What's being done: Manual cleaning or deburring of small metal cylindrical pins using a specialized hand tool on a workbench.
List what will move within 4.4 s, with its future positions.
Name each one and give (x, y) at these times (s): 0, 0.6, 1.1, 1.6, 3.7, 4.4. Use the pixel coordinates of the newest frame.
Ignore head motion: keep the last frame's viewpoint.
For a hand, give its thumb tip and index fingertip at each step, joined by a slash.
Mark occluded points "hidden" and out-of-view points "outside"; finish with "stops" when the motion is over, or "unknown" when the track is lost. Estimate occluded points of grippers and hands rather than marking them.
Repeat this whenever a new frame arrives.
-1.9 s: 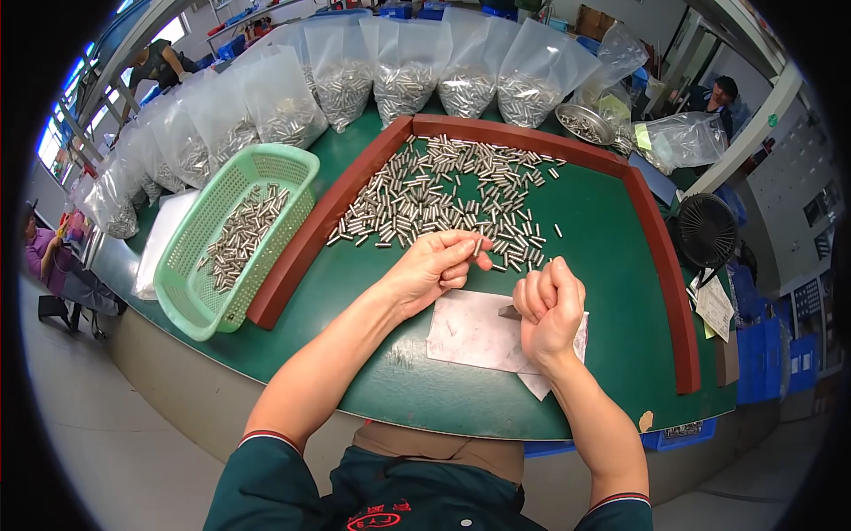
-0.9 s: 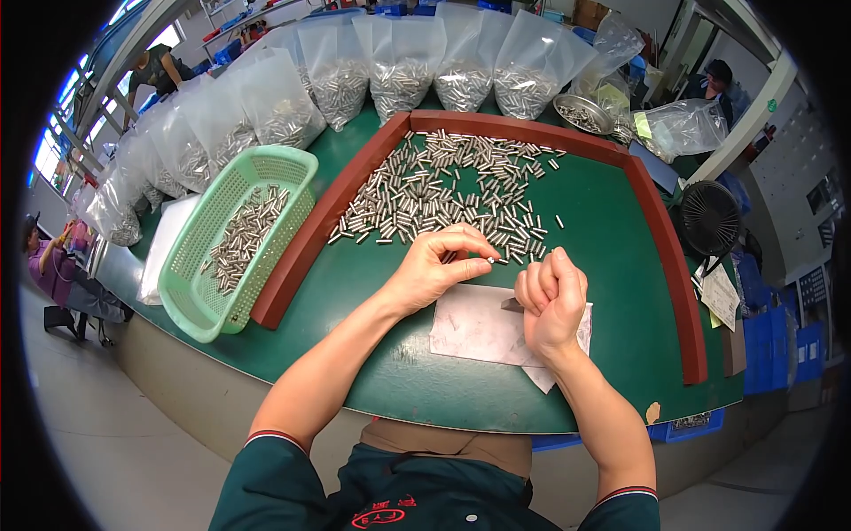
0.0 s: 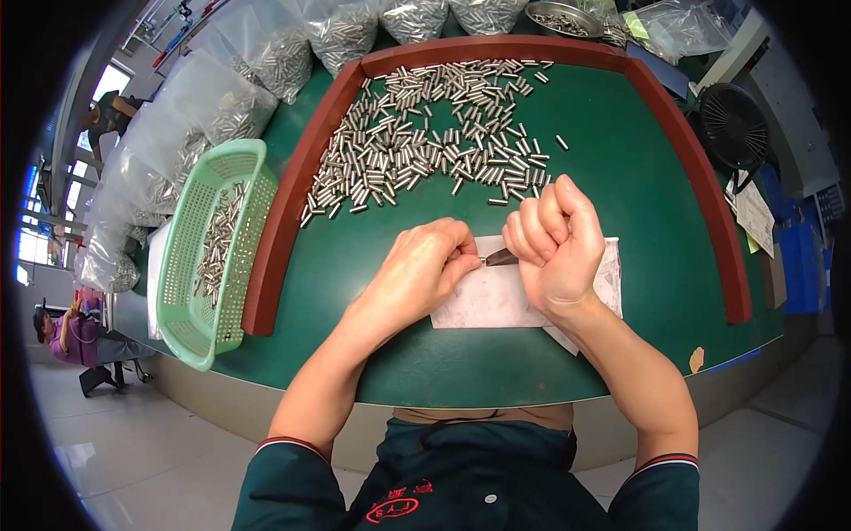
small steel pin: (480, 260) (478, 259) (478, 259) (453, 208) (476, 256) (477, 260)
left hand: (470, 262)/(460, 254) (469, 261)/(459, 253) (468, 261)/(460, 256) (446, 207)/(455, 208) (468, 260)/(458, 259) (464, 263)/(456, 260)
right hand: (561, 176)/(561, 237) (558, 177)/(557, 237) (540, 182)/(542, 246) (573, 169)/(576, 225) (587, 171)/(582, 235) unknown

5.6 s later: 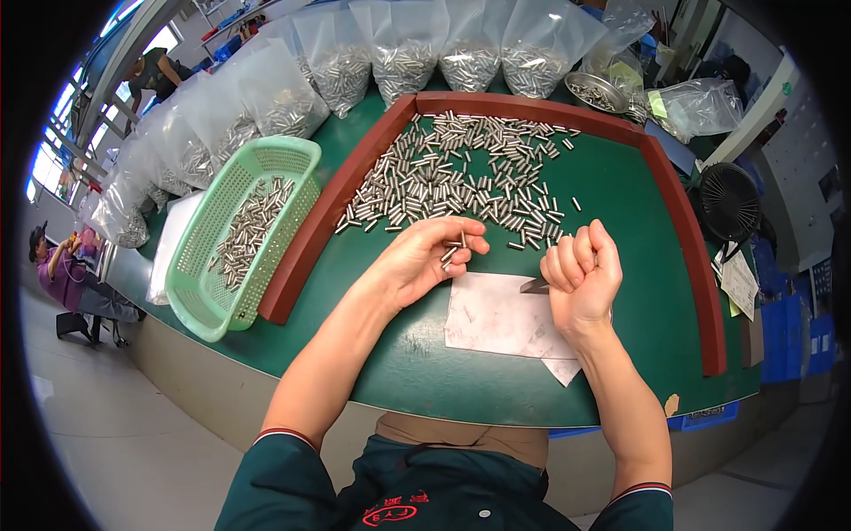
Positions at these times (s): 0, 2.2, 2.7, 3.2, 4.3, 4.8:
dark metal deburring blade: (535, 287) (537, 286) (538, 286) (537, 287) hidden (509, 290)
small steel pin: hidden (455, 205) (477, 218) (481, 239) (495, 292) (494, 287)
handful of steel pins: (448, 258) hidden (447, 222) (453, 237) hidden hidden
left hand: (465, 223)/(476, 232) (450, 208)/(443, 200) (476, 230)/(467, 226) (480, 253)/(472, 239) (488, 291)/(484, 283) (486, 292)/(480, 286)

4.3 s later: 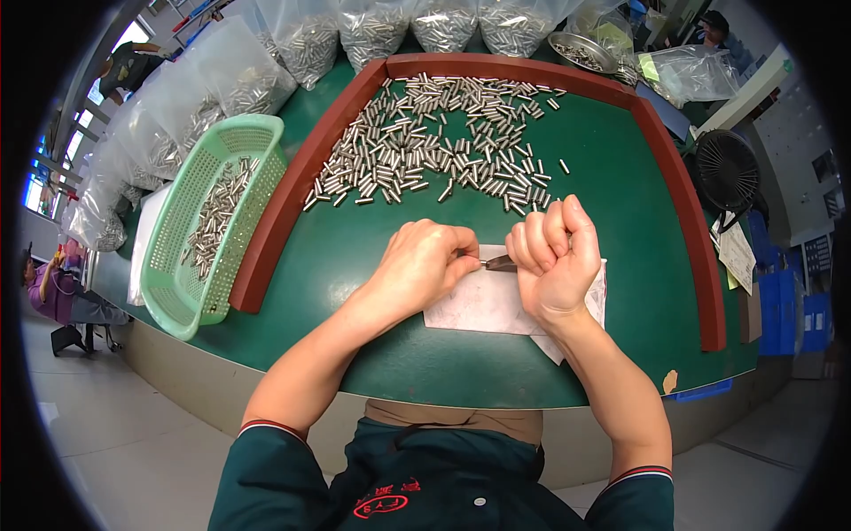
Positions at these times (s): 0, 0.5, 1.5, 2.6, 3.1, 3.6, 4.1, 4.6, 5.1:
small steel pin: (480, 263) (479, 258) (437, 201) (472, 273) (456, 271) (457, 271) (457, 270) (462, 257) (417, 219)
handful of steel pins: hidden hidden hidden (430, 262) hidden hidden hidden (420, 259) (404, 232)
left hand: (472, 263)/(467, 254) (470, 264)/(463, 258) (426, 200)/(437, 195) (465, 269)/(464, 265) (448, 275)/(445, 265) (447, 273)/(442, 268) (449, 274)/(442, 270) (449, 252)/(444, 252) (399, 187)/(413, 211)

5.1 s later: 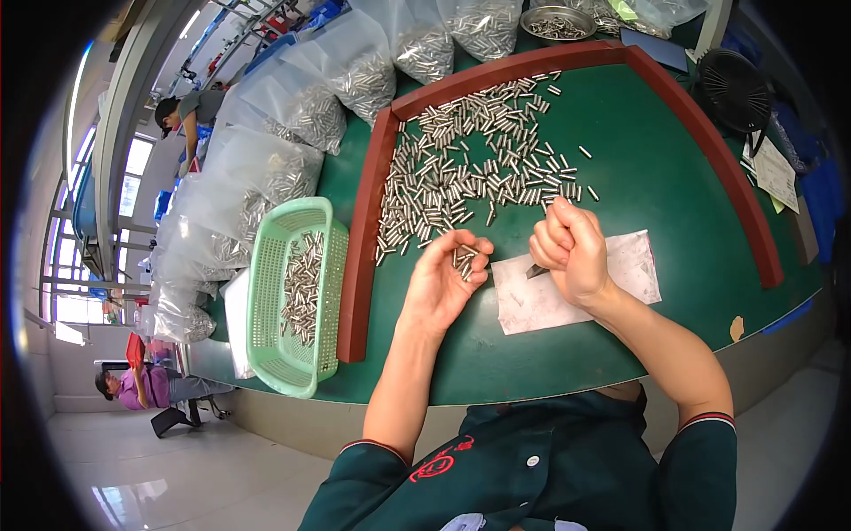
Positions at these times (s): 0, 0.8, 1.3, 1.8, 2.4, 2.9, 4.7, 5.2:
small steel pin: hidden (477, 228) (485, 235) (502, 254) (515, 284) (513, 284) hidden hidden
small steel pin: hidden hidden hidden hidden hidden hidden (490, 211) (502, 236)
left hand: (445, 228)/(464, 245) (464, 224)/(464, 227) (478, 236)/(483, 230) (493, 248)/(501, 252) (507, 290)/(498, 282) (504, 290)/(495, 288) (478, 223)/(479, 213) (492, 241)/(486, 237)
right hand: (557, 197)/(568, 246) (556, 198)/(570, 246) (558, 195)/(570, 242) (561, 199)/(572, 247) (556, 214)/(567, 261) (555, 214)/(566, 261) unknown

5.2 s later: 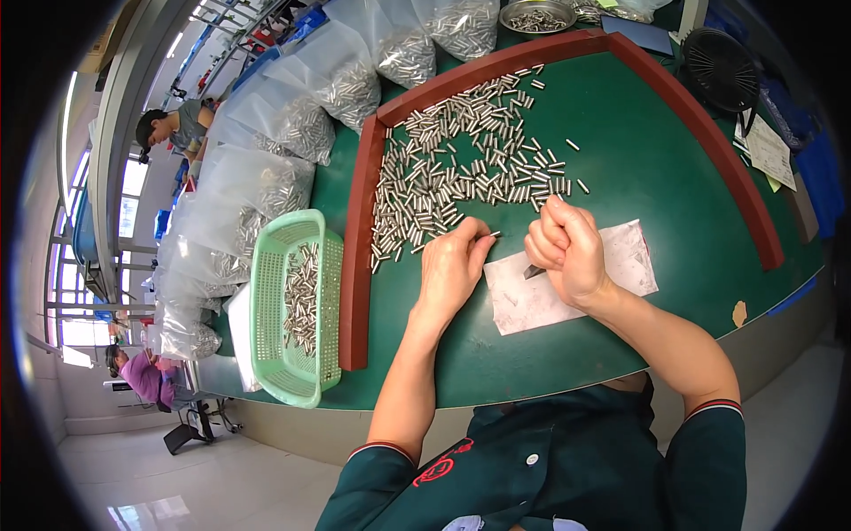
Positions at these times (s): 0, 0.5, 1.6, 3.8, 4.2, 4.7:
small steel pin: (495, 235) (496, 253) (466, 241) (516, 280) (521, 286) (521, 286)
handful of steel pins: hidden (474, 257) (465, 263) (493, 288) hidden hidden
left hand: (485, 241)/(479, 237) (487, 257)/(495, 247) (450, 230)/(472, 236) (513, 284)/(506, 281) (512, 291)/(504, 289) (513, 292)/(504, 291)

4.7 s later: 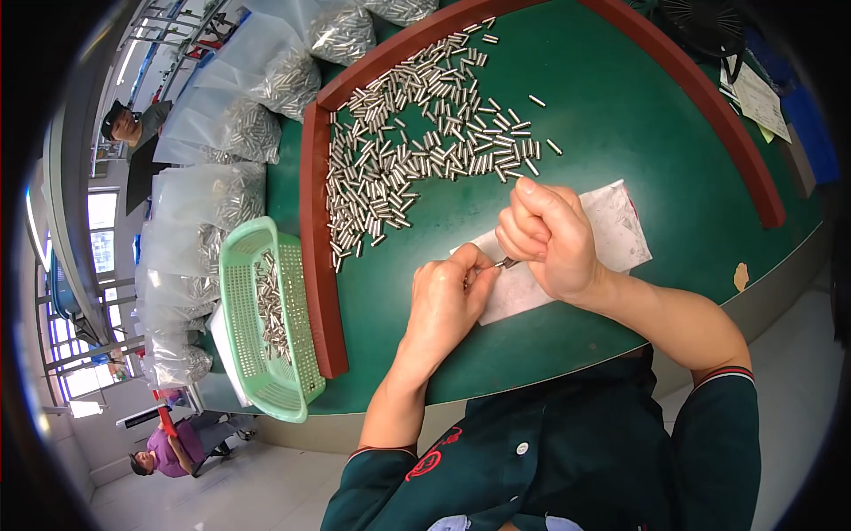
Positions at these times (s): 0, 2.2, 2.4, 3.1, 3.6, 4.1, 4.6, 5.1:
small steel pin: hidden (406, 222) (426, 225) (456, 234) (458, 238) hidden hidden hidden
small steel pin: hidden hidden hidden hidden hidden hidden (409, 219) (487, 255)
handful of steel pins: hidden hidden hidden (429, 243) (419, 249) (410, 256) hidden hidden
left hand: (489, 273)/(479, 272) (401, 230)/(391, 227) (419, 234)/(409, 229) (441, 234)/(447, 227) (446, 234)/(454, 232) (377, 212)/(416, 235) (401, 224)/(395, 223) (476, 261)/(466, 262)

